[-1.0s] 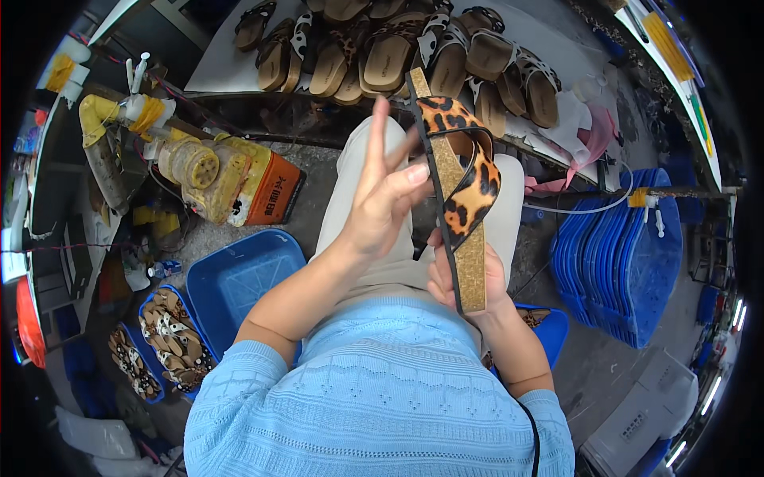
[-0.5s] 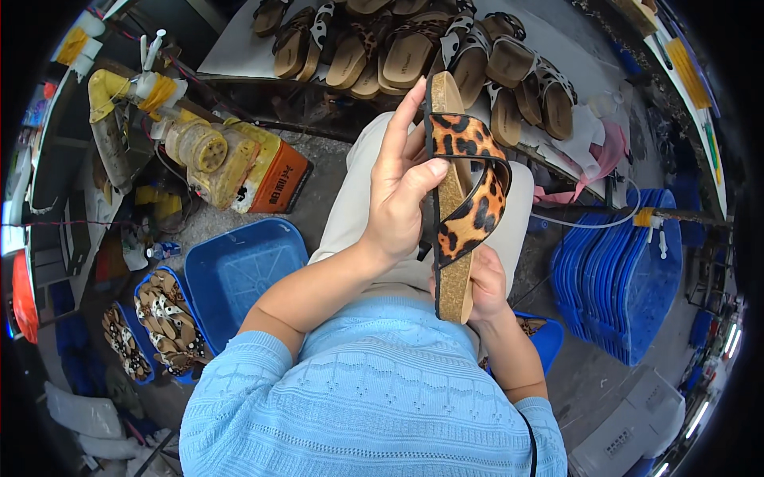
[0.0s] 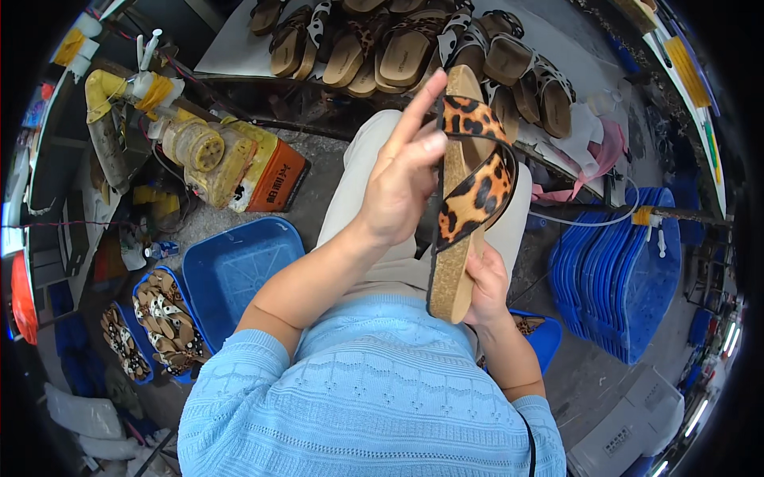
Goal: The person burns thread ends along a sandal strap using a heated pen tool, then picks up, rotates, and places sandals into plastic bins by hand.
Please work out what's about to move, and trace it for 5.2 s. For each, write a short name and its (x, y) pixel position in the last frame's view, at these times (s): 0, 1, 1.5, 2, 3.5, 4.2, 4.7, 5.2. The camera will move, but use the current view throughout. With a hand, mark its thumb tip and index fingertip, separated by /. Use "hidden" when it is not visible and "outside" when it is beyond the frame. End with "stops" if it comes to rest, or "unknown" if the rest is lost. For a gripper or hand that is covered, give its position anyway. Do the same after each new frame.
leopard-print cross-strap sandal: (466, 193) (473, 180) (476, 203) (517, 264) (558, 361) (523, 324) (529, 327) (529, 327)
black sandal with white polka dots: hidden hidden hidden hidden hidden outside (591, 190) (516, 209)
left hand: (444, 135)/(432, 81) (453, 206)/(441, 156) (500, 256)/(471, 189) (518, 310)/(519, 244) (498, 182)/(504, 164) (620, 32)/outside (525, 301)/(541, 233) (521, 236)/(525, 197)
right hand: (470, 244)/(444, 230) (471, 248)/(492, 220) (485, 277)/(515, 243) (563, 286)/(582, 253) (553, 383)/(556, 377) (557, 325)/(559, 320) (581, 235)/(555, 212) unknown

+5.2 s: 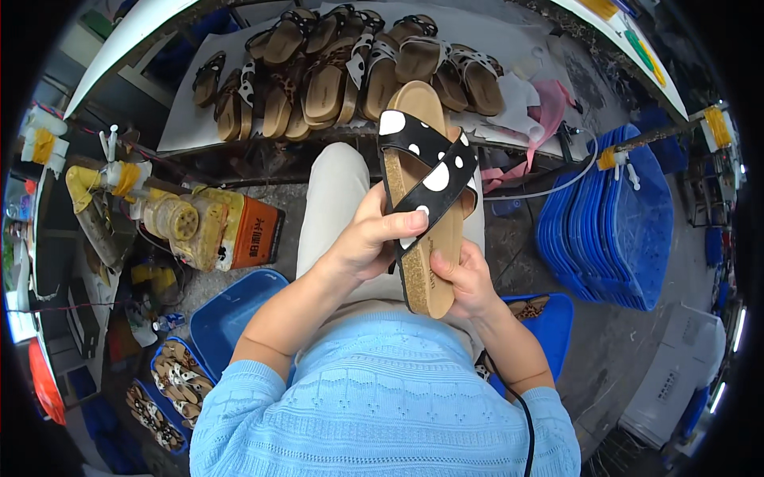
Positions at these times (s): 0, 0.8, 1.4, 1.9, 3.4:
black sandal with white polka dots: (425, 194) (404, 235) (421, 214) (415, 220) (513, 255)
left hand: (425, 216)/(440, 181) (376, 212)/(404, 131) (328, 154)/(408, 141) (375, 156)/(396, 152) (466, 262)/(499, 218)

